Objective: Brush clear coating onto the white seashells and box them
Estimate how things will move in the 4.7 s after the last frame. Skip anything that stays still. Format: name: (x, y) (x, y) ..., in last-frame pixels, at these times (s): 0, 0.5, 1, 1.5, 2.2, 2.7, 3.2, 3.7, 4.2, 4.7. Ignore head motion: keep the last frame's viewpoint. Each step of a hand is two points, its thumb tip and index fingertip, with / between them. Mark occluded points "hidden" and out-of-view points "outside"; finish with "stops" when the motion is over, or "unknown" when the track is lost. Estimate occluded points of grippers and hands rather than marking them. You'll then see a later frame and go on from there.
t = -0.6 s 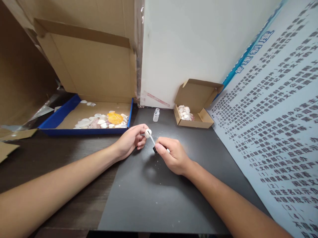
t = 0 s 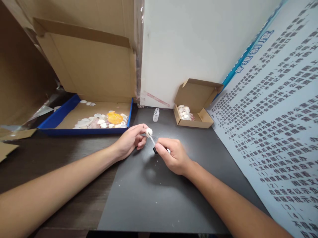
black-capped applicator brush: (154, 143) (154, 141) (153, 143) (161, 135) (159, 133) (161, 133) (159, 134) (157, 130) (154, 127) hidden
white seashell: (149, 132) (148, 133) (148, 133) (148, 133) (148, 133) (152, 133) (156, 140) (155, 143) stops
left hand: (148, 131)/(147, 134) (149, 132)/(147, 133) (148, 132)/(147, 133) (148, 131)/(147, 133) (148, 131)/(147, 133) (150, 132)/(152, 135) (154, 140)/(155, 142) (157, 143)/(154, 147) stops
right hand: (156, 145)/(165, 155) (153, 147)/(159, 152) (155, 143)/(161, 154) (155, 142)/(159, 148) (158, 138)/(163, 149) (155, 137)/(164, 146) (153, 144)/(160, 151) (153, 147)/(159, 149) (155, 146)/(157, 147) (153, 146)/(158, 153)

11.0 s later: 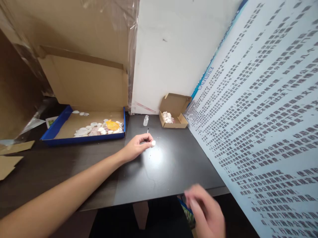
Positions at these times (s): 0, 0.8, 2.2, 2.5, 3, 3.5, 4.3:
black-capped applicator brush: (148, 133) (150, 133) (152, 133) (154, 131) (159, 127) (165, 122) (165, 127)
white seashell: (153, 143) (140, 136) hidden hidden hidden hidden hidden
small clear bottle: (146, 121) (146, 121) (146, 121) (146, 121) (146, 121) (146, 120) (151, 130)
left hand: (155, 143)/(151, 146) (137, 136)/(136, 139) (88, 116)/(87, 115) (93, 111)/(93, 112) (146, 117)/(146, 120) (147, 121)/(144, 120) (153, 132)/(149, 130)

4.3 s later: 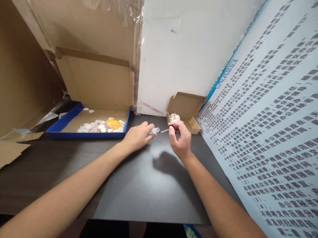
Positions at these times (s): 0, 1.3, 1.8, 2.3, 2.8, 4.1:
black-capped applicator brush: (168, 130) (163, 132) (167, 130) (168, 129) (168, 129) (160, 126)
small clear bottle: (154, 132) (156, 134) (154, 134) (154, 135) (152, 134) (152, 124)
right hand: (172, 128)/(169, 126) (164, 130)/(161, 129) (171, 127)/(167, 127) (172, 126)/(170, 127) (174, 125)/(171, 126) (160, 131)/(163, 132)

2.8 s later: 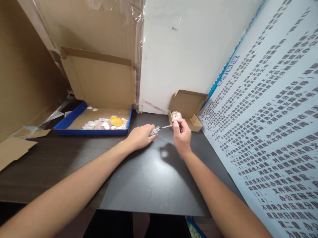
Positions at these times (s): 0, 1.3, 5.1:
black-capped applicator brush: (170, 126) (161, 123) (160, 123)
small clear bottle: (155, 131) (154, 121) (154, 121)
left hand: (156, 135)/(152, 135) (159, 126)/(156, 133) (156, 126)/(161, 132)
right hand: (175, 122)/(173, 123) (161, 127)/(165, 129) (196, 150)/(187, 140)

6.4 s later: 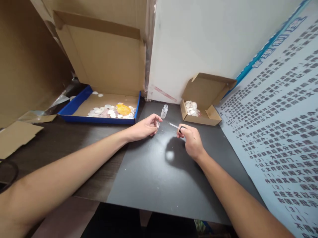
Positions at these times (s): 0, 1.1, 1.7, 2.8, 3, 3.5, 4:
black-capped applicator brush: (177, 127) (172, 132) stops
left hand: (158, 131)/(162, 125) (159, 129)/(160, 125) (163, 127)/(161, 125) (164, 125)/(161, 129) stops
right hand: (180, 129)/(181, 139) (176, 131)/(178, 141) stops

